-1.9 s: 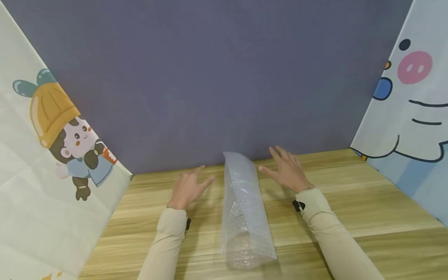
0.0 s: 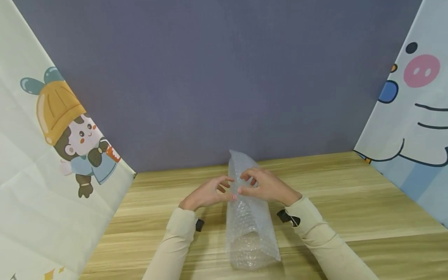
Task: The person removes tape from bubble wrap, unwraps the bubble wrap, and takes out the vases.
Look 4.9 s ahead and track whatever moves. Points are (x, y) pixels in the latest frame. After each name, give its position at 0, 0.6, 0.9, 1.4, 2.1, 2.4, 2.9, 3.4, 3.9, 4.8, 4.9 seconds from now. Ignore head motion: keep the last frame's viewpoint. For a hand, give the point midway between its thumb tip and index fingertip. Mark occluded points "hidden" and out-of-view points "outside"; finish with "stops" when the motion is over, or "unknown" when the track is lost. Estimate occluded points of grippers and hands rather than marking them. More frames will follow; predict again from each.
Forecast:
right hand: (241, 186) (246, 189) (248, 187) (248, 187) (249, 186) (248, 185) (248, 184) (249, 184) (249, 184) stops

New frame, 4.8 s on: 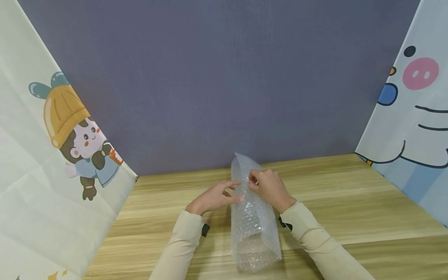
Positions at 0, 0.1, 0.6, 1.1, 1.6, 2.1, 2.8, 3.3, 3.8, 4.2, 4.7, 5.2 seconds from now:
clear bubble wrap sheet: (253, 213) (253, 213) (252, 218) (252, 217) (253, 218) (255, 218) (262, 219) (262, 220) (265, 219) (267, 220) (270, 212) (271, 213)
right hand: (253, 184) (253, 184) (252, 187) (252, 186) (253, 184) (261, 181) (280, 185) (284, 190) (292, 190) (298, 187) (305, 177) (293, 175)

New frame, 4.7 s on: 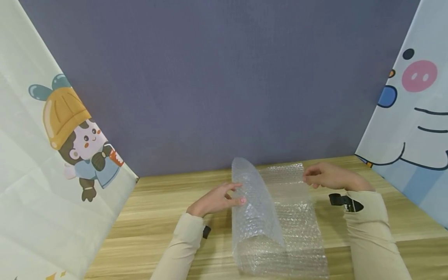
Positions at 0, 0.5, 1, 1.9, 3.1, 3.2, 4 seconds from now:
left hand: (246, 193) (246, 193) (245, 193) (245, 193) (245, 193) (245, 193) (252, 202)
right hand: (306, 181) (295, 180) (282, 188) (279, 200) (280, 207) stops

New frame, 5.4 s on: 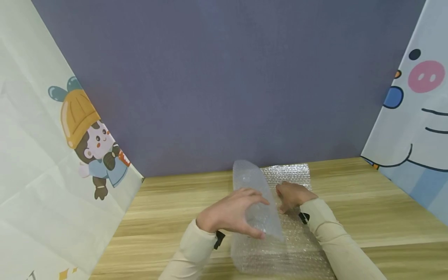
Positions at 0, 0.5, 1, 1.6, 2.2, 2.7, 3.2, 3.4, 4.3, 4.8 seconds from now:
left hand: (270, 222) (265, 213) (258, 205) (254, 198) (249, 194) (246, 190) (244, 186) (244, 183) (234, 178) (234, 185)

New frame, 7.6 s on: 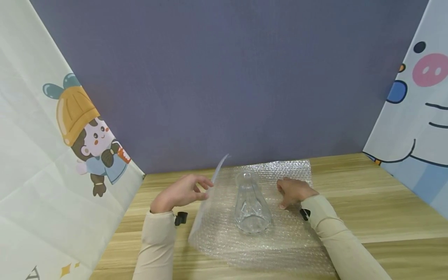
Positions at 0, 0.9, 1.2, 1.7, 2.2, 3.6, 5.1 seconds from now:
clear bubble wrap sheet: (257, 215) (255, 215) (255, 216) (251, 215) (249, 215) (248, 215) (251, 205)
left hand: (212, 194) (208, 199) (206, 199) (196, 199) (188, 202) (228, 208) (238, 201)
right hand: (284, 202) (284, 202) (284, 202) (284, 202) (284, 202) (285, 203) (276, 183)

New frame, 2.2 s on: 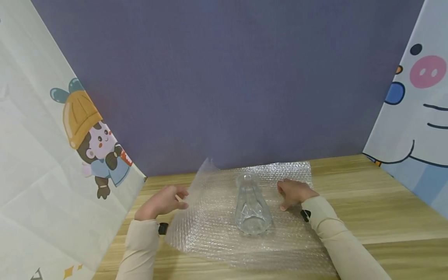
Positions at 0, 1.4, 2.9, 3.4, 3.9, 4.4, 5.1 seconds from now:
clear bubble wrap sheet: (250, 216) (249, 216) (252, 207) stops
left hand: (189, 203) (228, 210) (238, 203) (239, 200) (238, 200) stops
right hand: (284, 204) (285, 204) (276, 184) (265, 177) (259, 176) (252, 188) (253, 189)

